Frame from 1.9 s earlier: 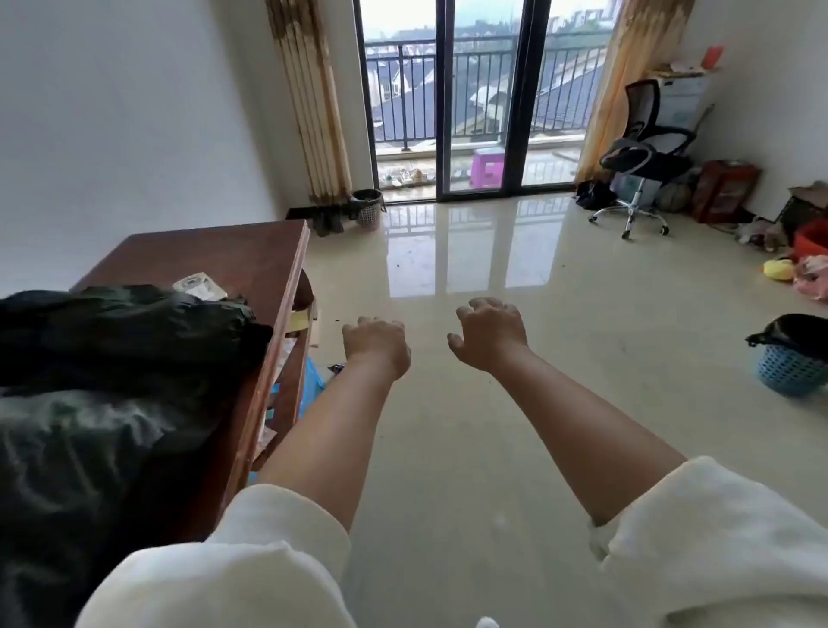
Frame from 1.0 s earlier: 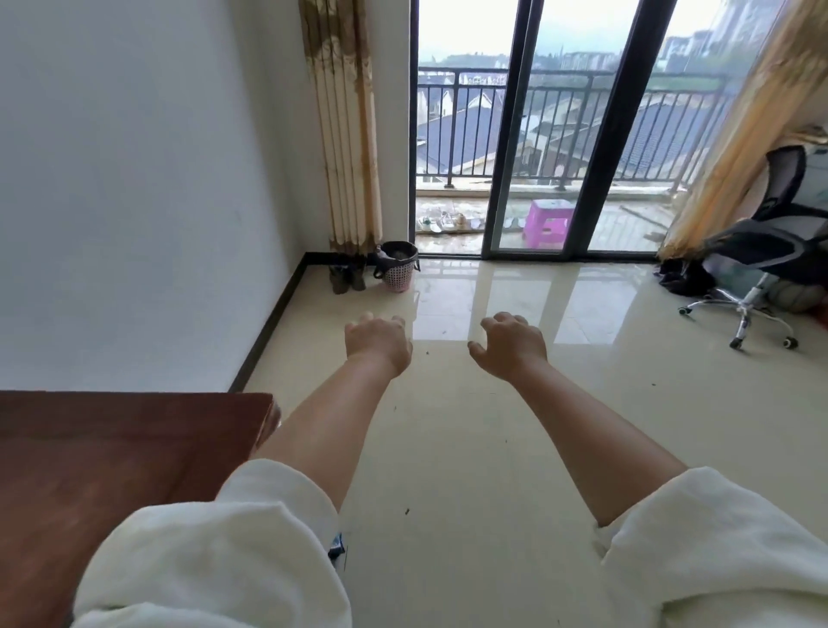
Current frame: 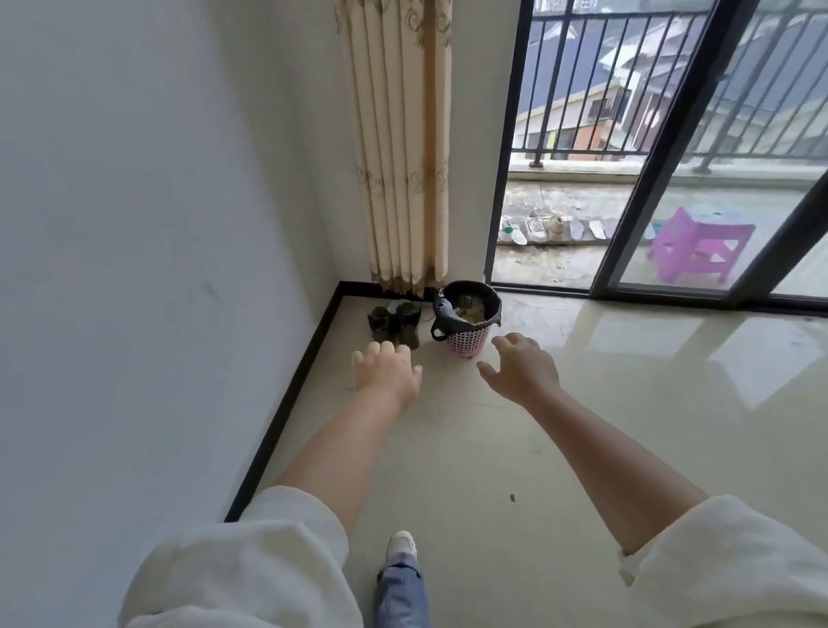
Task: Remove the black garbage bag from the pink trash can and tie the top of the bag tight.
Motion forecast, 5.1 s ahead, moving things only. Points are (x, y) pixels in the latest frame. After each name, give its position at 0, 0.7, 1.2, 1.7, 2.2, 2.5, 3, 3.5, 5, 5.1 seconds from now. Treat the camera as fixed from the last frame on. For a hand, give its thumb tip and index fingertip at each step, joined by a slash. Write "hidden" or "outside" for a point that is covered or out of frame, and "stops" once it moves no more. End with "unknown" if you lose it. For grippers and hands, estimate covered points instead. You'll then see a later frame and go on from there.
left hand: (417, 363)/(399, 355) (441, 220)/(434, 220) (446, 277)/(442, 276) (454, 317)/(446, 320) (448, 314)/(447, 317) (455, 297)/(456, 299) (449, 318)/(452, 313) (451, 299)/(447, 297) (434, 261)/(439, 262) (435, 261)/(440, 262)
right hand: (481, 361)/(495, 345) (470, 229)/(479, 233) (475, 284)/(484, 287) (459, 322)/(469, 330) (465, 318)/(467, 322) (465, 311)/(471, 311) (474, 310)/(475, 314) (490, 315)/(493, 313) (502, 303)/(499, 304) (503, 296)/(500, 295)

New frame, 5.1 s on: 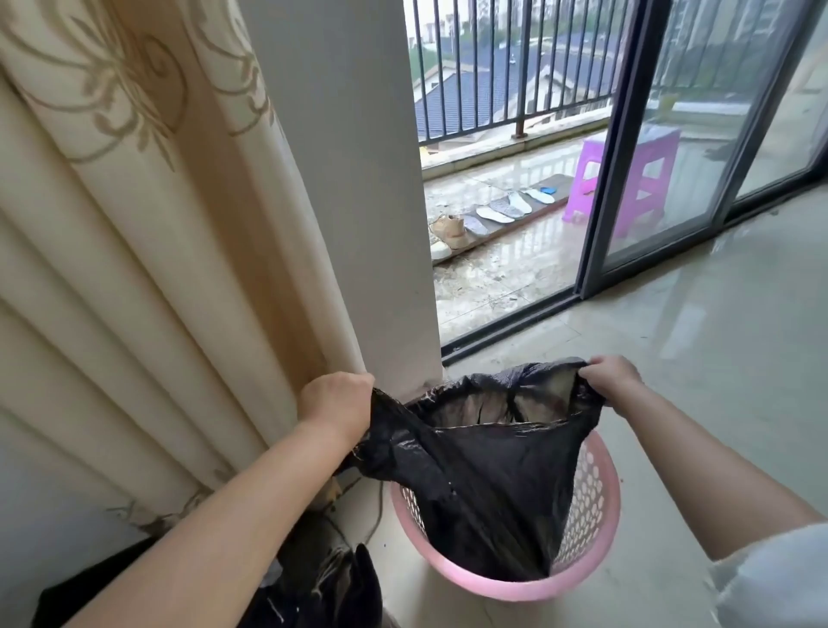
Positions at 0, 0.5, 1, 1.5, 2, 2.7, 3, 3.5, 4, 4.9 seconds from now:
black garbage bag with food scraps: (489, 464) (499, 475) (484, 475) (497, 441) (787, 317) outside (771, 579) (746, 592) (787, 619) outside
left hand: (350, 392)/(363, 384) (418, 384)/(407, 384) (345, 394)/(351, 396) (389, 253)/(412, 251) outside (807, 334)/(800, 346) (789, 455)/(784, 424) (721, 427)/(753, 477) (722, 462)/(735, 446) (719, 519)/(749, 549)
right hand: (588, 382)/(578, 383) (537, 403)/(545, 408) (546, 386)/(546, 389) (577, 210)/(574, 191) outside outside outside outside/(822, 493) outside (825, 549)/outside

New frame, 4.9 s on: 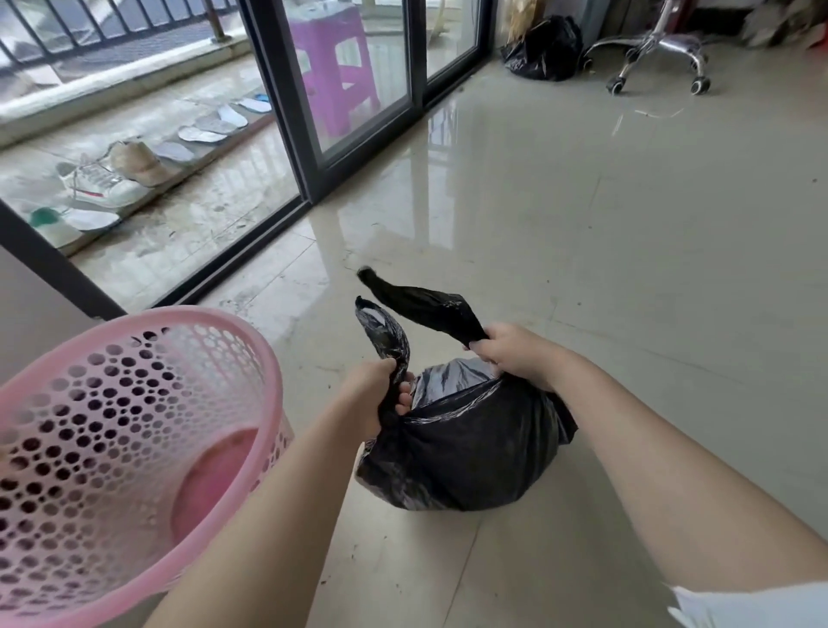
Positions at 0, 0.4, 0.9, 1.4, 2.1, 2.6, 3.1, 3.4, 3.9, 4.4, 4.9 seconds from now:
black garbage bag with food scraps: (466, 438) (447, 445) (443, 449) (452, 443) (440, 442) (446, 440) (459, 447) (477, 455) (474, 454) (459, 457) (414, 522)
left hand: (395, 363)/(411, 378) (409, 397)/(391, 400) (396, 340)/(405, 384) (431, 391)/(428, 387) (375, 346)/(379, 329) (360, 298)/(394, 333) (377, 347)/(352, 388) (379, 346)/(361, 392) (413, 400)/(424, 395) (413, 347)/(428, 371) (444, 438)/(418, 415)
right hand: (469, 346)/(472, 355) (441, 363)/(445, 383) (432, 415)/(439, 428) (472, 377)/(451, 383) (457, 308)/(447, 321) (503, 251)/(508, 276) (562, 322)/(581, 348) (546, 363)/(577, 380) (528, 402)/(542, 415) (506, 411)/(530, 420) (508, 396)/(506, 398)

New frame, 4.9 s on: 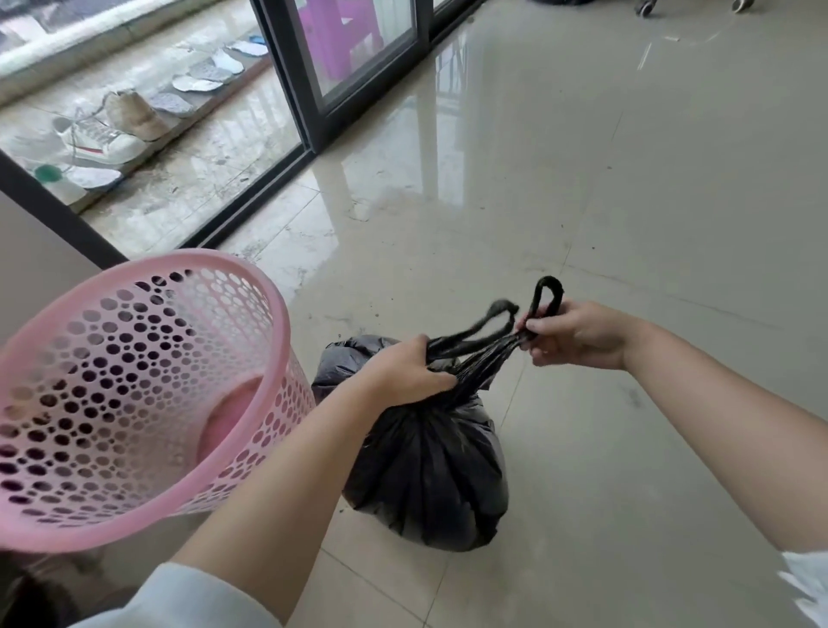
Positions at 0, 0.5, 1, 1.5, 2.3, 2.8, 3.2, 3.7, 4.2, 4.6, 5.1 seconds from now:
black garbage bag with food scraps: (424, 451) (422, 456) (445, 417) (430, 399) (458, 455) (471, 446) (470, 454) (472, 462) (474, 454) (466, 461) (469, 452)
left hand: (453, 373)/(427, 354) (458, 376)/(441, 397) (412, 339)/(426, 349) (420, 372)/(408, 360) (411, 366)/(415, 362) (423, 362)/(439, 353) (431, 375)/(437, 369) (440, 387)/(433, 379) (421, 338)/(416, 365) (404, 367)/(410, 397) (439, 296)/(431, 304)
right hand: (518, 331)/(515, 332) (498, 355)/(475, 325) (442, 325)/(462, 349) (478, 391)/(496, 411) (464, 386)/(451, 383) (490, 387)/(474, 389) (489, 412)/(483, 408) (460, 383)/(425, 380) (477, 349)/(463, 352) (477, 382)/(467, 383) (500, 372)/(483, 370)

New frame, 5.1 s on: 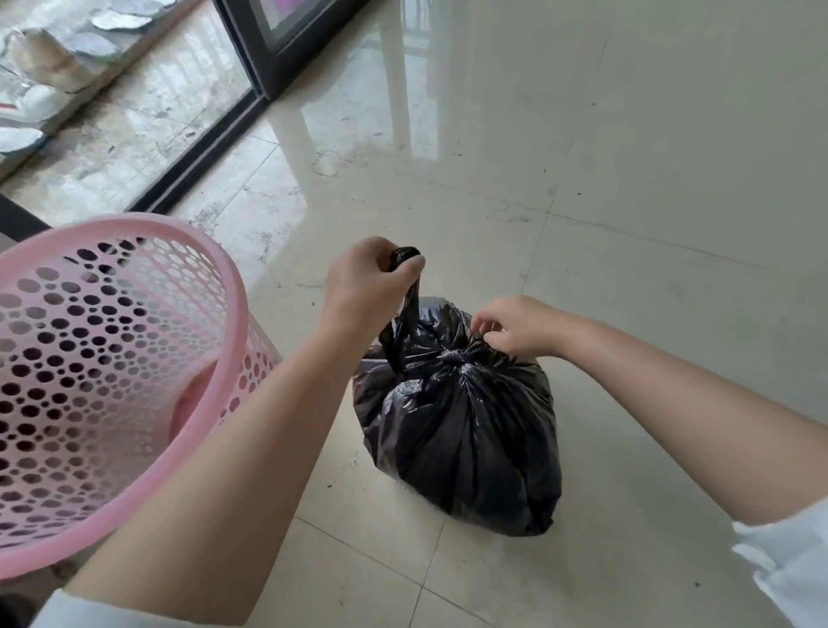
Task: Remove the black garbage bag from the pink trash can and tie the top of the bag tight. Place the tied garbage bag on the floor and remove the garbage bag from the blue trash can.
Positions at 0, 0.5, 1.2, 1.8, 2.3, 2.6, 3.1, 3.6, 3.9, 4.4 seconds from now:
black garbage bag with food scraps: (459, 421) (458, 431) outside hidden outside outside outside outside outside outside
left hand: (418, 252)/(408, 262) (481, 193)/(470, 203) unknown
right hand: (488, 332)/(469, 330) (582, 223)/(555, 228) unknown

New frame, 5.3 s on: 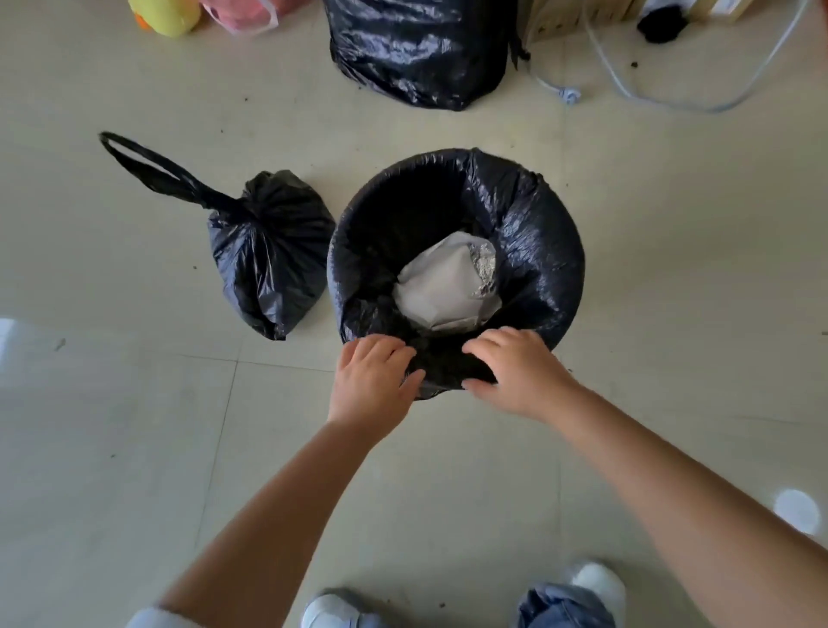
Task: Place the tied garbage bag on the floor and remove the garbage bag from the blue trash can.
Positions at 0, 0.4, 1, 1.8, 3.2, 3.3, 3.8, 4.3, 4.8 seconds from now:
black garbage bag with white wrapper: (455, 269) (456, 281) (442, 269) (441, 255) (452, 255) (449, 256) (451, 250) (457, 255) (447, 257)
left hand: (426, 370)/(414, 369) (422, 357)/(409, 364) (387, 288)/(372, 299) (376, 295)/(374, 295) (396, 302)/(416, 305) (396, 306)/(419, 320) (348, 283)/(315, 253) (308, 261)/(294, 237) (306, 291)/(314, 301)
right hand: (460, 383)/(468, 364) (452, 375)/(464, 382) (442, 340)/(476, 343) (439, 281)/(467, 273) (604, 265)/(592, 263) (592, 259)/(583, 273) (584, 214)/(571, 210) (501, 207)/(522, 161) (492, 156)/(509, 183)

